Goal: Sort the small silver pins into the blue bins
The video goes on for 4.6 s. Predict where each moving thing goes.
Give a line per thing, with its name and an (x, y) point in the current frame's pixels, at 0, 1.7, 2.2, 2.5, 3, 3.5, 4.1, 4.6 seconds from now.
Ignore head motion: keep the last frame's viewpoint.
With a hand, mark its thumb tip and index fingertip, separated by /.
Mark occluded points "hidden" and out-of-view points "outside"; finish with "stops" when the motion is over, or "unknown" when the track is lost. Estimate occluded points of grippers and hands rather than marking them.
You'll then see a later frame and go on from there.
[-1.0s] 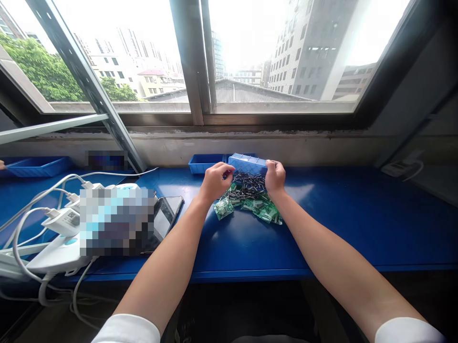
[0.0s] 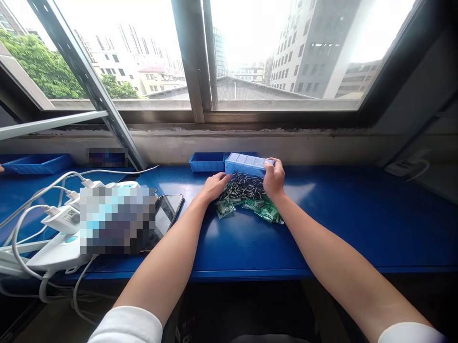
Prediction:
blue plastic bin: (246, 165) hidden (284, 167) (286, 164) (279, 161) stops
left hand: (231, 175)/(231, 177) (224, 178)/(225, 174) (218, 175)/(218, 168) (218, 173)/(214, 165) (221, 173)/(213, 162) (223, 175)/(215, 163) (241, 191)/(239, 176) (247, 196)/(245, 180)

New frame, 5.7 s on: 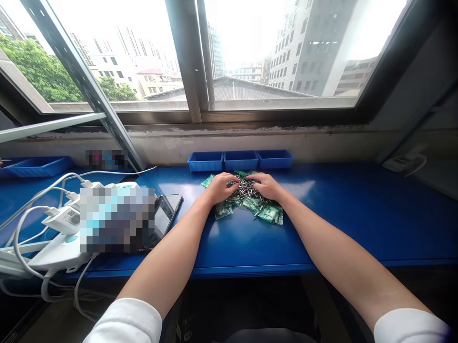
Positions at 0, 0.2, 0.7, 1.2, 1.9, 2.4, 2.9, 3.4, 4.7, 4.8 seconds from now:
left hand: (239, 185)/(242, 183) (242, 189)/(244, 189) (238, 196)/(243, 183) (240, 192)/(241, 182) (244, 201)/(242, 181) (239, 197)/(237, 182) (235, 202)/(231, 173) (239, 200)/(233, 178) (233, 185)/(237, 181) (235, 187)/(239, 184)
right hand: (255, 185)/(245, 179) (253, 186)/(247, 186) (250, 193)/(245, 186) (246, 197)/(245, 184) (246, 194)/(243, 182) (249, 188)/(249, 183) (253, 205)/(251, 171) (248, 204)/(247, 176) (254, 178)/(254, 177) (254, 178)/(254, 177)

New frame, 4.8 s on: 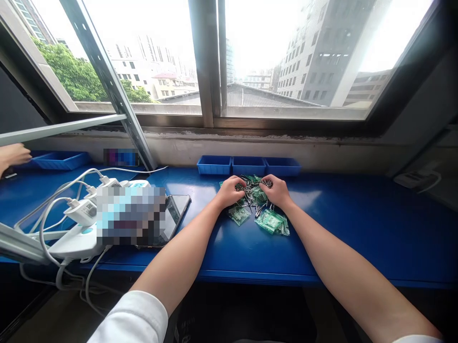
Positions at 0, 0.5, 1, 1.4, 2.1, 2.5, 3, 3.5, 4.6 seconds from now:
pile of silver pins and green packets: (253, 200) (253, 200) (253, 200) (251, 200) (249, 198) (249, 190) (252, 187) (253, 189) (245, 194)
left hand: (243, 192)/(246, 189) (249, 196)/(243, 178) (248, 193)/(241, 180) (226, 176)/(211, 175) (240, 195)/(233, 181) (247, 191)/(242, 183) (242, 190)/(247, 183) (246, 183)/(244, 184) (237, 180)/(235, 173)
right hand: (261, 184)/(261, 183) (254, 197)/(261, 176) (254, 201)/(259, 180) (263, 189)/(266, 168) (257, 214)/(258, 181) (252, 191)/(257, 176) (259, 177)/(263, 179) (261, 178)/(268, 177) (251, 188)/(258, 177)

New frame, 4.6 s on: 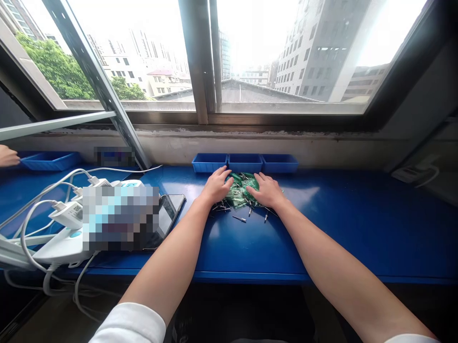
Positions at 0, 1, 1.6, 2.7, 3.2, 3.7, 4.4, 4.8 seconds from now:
left hand: (233, 179)/(231, 171) (232, 221)/(212, 192) (251, 208)/(240, 176) (239, 179)/(227, 176) (240, 179)/(231, 171) (248, 192)/(241, 177) (246, 190)/(241, 181) (247, 190)/(248, 182)
right hand: (247, 187)/(255, 174) (260, 173)/(266, 171) (256, 180)/(263, 177) (253, 181)/(256, 174) (258, 176)/(260, 172) (249, 189)/(254, 178) (249, 190)/(253, 181) (247, 190)/(249, 181)

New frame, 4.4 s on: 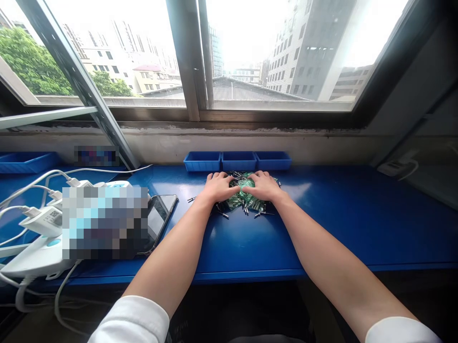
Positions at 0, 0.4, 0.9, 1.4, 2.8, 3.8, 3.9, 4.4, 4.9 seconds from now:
pile of silver pins and green packets: (241, 193) (242, 194) (238, 194) (239, 192) (232, 190) (234, 192) (234, 193) (240, 192) (240, 192)
left hand: (240, 187)/(235, 179) (241, 188)/(242, 179) (228, 163)/(223, 158) (227, 213)/(212, 183) (222, 165)/(219, 174) (220, 171)/(219, 173) (217, 169)/(217, 171) (234, 178)/(238, 169) (235, 173)/(237, 172)
right hand: (243, 188)/(247, 179) (241, 188)/(243, 179) (249, 176)/(253, 165) (254, 174)/(260, 170) (237, 211)/(234, 182) (238, 189)/(242, 177) (238, 190)/(242, 177) (241, 178)/(249, 169) (242, 175)/(244, 173)

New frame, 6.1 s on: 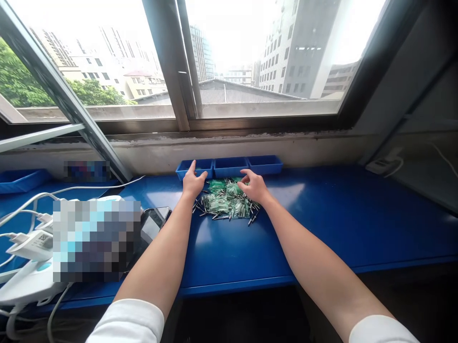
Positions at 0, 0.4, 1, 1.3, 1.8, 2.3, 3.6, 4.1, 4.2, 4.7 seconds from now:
small green plastic packet: hidden hidden (235, 187) (234, 183) (230, 174) (194, 162) hidden hidden hidden hidden
left hand: (207, 171)/(194, 160) (212, 179)/(212, 175) (229, 190)/(228, 183) (231, 189)/(228, 178) (226, 179)/(223, 170) (201, 169)/(196, 162) (218, 177)/(218, 172) (231, 183)/(230, 175) (230, 183)/(230, 180) (228, 179)/(224, 166)
right hand: (240, 183)/(240, 172) (243, 182)/(242, 180) (239, 188)/(240, 186) (235, 182)/(239, 181) (237, 177)/(239, 173) (247, 176)/(247, 173) (236, 179)/(233, 174) (237, 179)/(240, 167) (236, 181)/(238, 175) (234, 178)/(236, 176)

